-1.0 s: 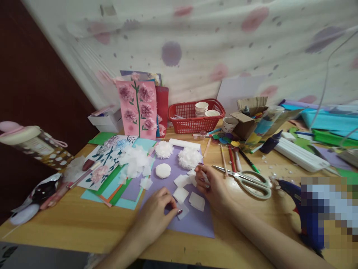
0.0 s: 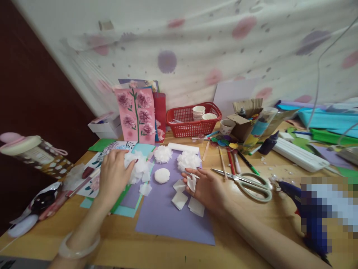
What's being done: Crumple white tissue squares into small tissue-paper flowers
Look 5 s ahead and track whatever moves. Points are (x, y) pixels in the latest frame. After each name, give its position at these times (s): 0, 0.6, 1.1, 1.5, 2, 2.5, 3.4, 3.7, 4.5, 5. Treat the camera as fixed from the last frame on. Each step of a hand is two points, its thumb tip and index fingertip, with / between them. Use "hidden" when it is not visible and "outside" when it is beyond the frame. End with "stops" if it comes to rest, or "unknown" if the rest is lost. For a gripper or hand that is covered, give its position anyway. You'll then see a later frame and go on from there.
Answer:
small stack of white tissue squares: (192, 182) (186, 183) (181, 178) (179, 181) (176, 192) (182, 179) (182, 182) (184, 177) stops
left hand: (138, 161)/(136, 157) (183, 188)/(186, 189) (179, 182)/(170, 183) (179, 180)/(171, 180) (180, 191)/(179, 191) (177, 183)/(178, 185) (182, 187)/(179, 182) (176, 182)/(183, 177) (177, 182)/(181, 181) (176, 181)/(180, 180)
right hand: (196, 170)/(190, 170) (192, 173)/(183, 169) (185, 176)/(188, 179) (191, 188)/(193, 189) (177, 187)/(182, 200) (185, 179)/(188, 187) (184, 180)/(185, 188) (187, 177)/(187, 183) (184, 179)/(187, 186) (184, 179)/(187, 185)

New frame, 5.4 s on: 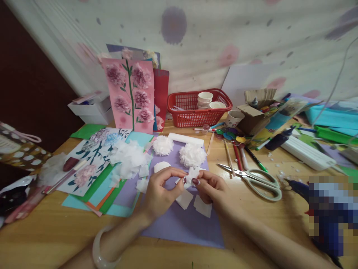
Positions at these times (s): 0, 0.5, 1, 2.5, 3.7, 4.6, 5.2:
left hand: (182, 180)/(186, 181) (183, 182)/(183, 176) (185, 180)/(189, 181) (172, 165)/(173, 160) (186, 176)/(186, 174) (198, 181)/(198, 182) (190, 179)/(184, 181)
right hand: (193, 179)/(195, 185) (191, 183)/(190, 189) (191, 184)/(196, 196) (191, 181)/(187, 190) (191, 187)/(188, 195) (200, 170)/(194, 161) (196, 177)/(193, 179)

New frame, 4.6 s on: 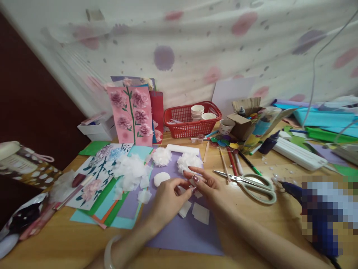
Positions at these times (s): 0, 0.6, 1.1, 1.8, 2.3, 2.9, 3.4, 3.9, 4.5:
small stack of white tissue squares: (193, 183) (188, 184) (188, 182) (187, 189) (187, 188) (189, 182) (188, 183) (187, 185) (186, 186)
left hand: (192, 188)/(193, 189) (184, 186)/(179, 188) (184, 184)/(180, 187) (188, 193)/(182, 197) (188, 196)/(184, 199) (186, 187)/(181, 175) (185, 188)/(180, 175) (182, 188)/(179, 175) (181, 187)/(180, 176)
right hand: (193, 177)/(188, 169) (189, 184)/(188, 186) (190, 182)/(195, 184) (189, 191)/(191, 193) (188, 189)/(190, 195) (189, 184)/(190, 188) (189, 184)/(190, 188) (187, 187)/(188, 190) (186, 188)/(186, 193)

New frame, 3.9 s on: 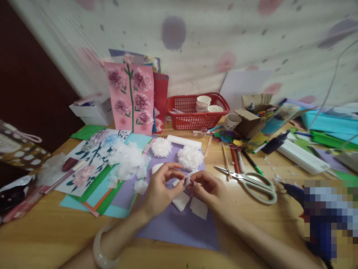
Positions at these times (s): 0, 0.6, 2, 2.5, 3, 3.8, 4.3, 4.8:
left hand: (183, 182)/(181, 169) (182, 181)/(181, 170) (176, 181)/(182, 186) (186, 182)/(190, 176) (183, 184)/(190, 174) (184, 184)/(190, 175) (182, 184)/(192, 175) (185, 180)/(188, 181)

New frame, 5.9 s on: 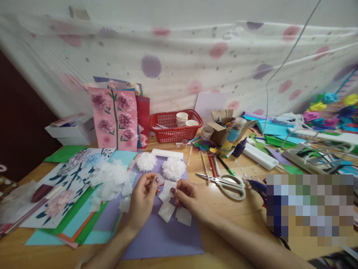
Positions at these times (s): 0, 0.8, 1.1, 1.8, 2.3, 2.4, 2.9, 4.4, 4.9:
small stack of white tissue squares: (169, 190) (168, 193) (170, 192) (170, 189) (171, 187) (171, 187) (178, 190) (186, 193) (187, 194)
left hand: (157, 179)/(156, 175) (165, 189)/(172, 185) (166, 189)/(166, 191) (166, 188)/(167, 185) (153, 175)/(153, 171) (158, 177)/(159, 173) (168, 183)/(168, 192) (179, 202)/(176, 203) (175, 197)/(176, 198)
right hand: (171, 188)/(175, 195) (174, 189)/(169, 191) (173, 190)/(171, 192) (174, 187)/(173, 194) (177, 186)/(178, 190) (177, 187)/(178, 191) (185, 187)/(183, 188) (195, 166)/(192, 177) (193, 168)/(191, 181)

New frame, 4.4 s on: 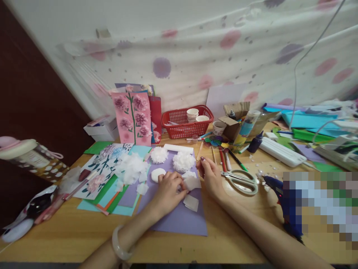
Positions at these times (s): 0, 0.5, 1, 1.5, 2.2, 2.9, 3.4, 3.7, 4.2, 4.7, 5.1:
thick stack of white tissue squares: (176, 198) (176, 198) (176, 198) (178, 193) (180, 189) (182, 182) (185, 181) (184, 182) (184, 182) (183, 178) (183, 174)
loose pile of white tissue pieces: (132, 168) (132, 168) (132, 168) (132, 168) (132, 168) (132, 168) (136, 163) (130, 161) (130, 164) (125, 163) (125, 163)
translucent white tissue square: (142, 188) (142, 188) (142, 188) (142, 188) (142, 188) (142, 188) (142, 188) (142, 188) (142, 188) (135, 182) (144, 157)
left hand: (187, 190)/(185, 191) (183, 186)/(184, 188) (147, 169)/(145, 168) (179, 198)/(177, 197) (179, 192)/(176, 194) (139, 182)/(139, 186) (135, 165)/(140, 162) (134, 158)/(135, 154) (132, 160)/(132, 160) (136, 179)/(133, 183) (149, 158)/(146, 154)
right hand: (202, 159)/(199, 169) (200, 160)/(198, 172) (195, 164)/(194, 176) (194, 165)/(193, 176) (182, 180)/(180, 182) (180, 176)/(188, 183) (181, 176)/(188, 182) (182, 175)/(188, 181) (181, 175)/(188, 182) (181, 173)/(186, 179) (180, 172)/(182, 169)

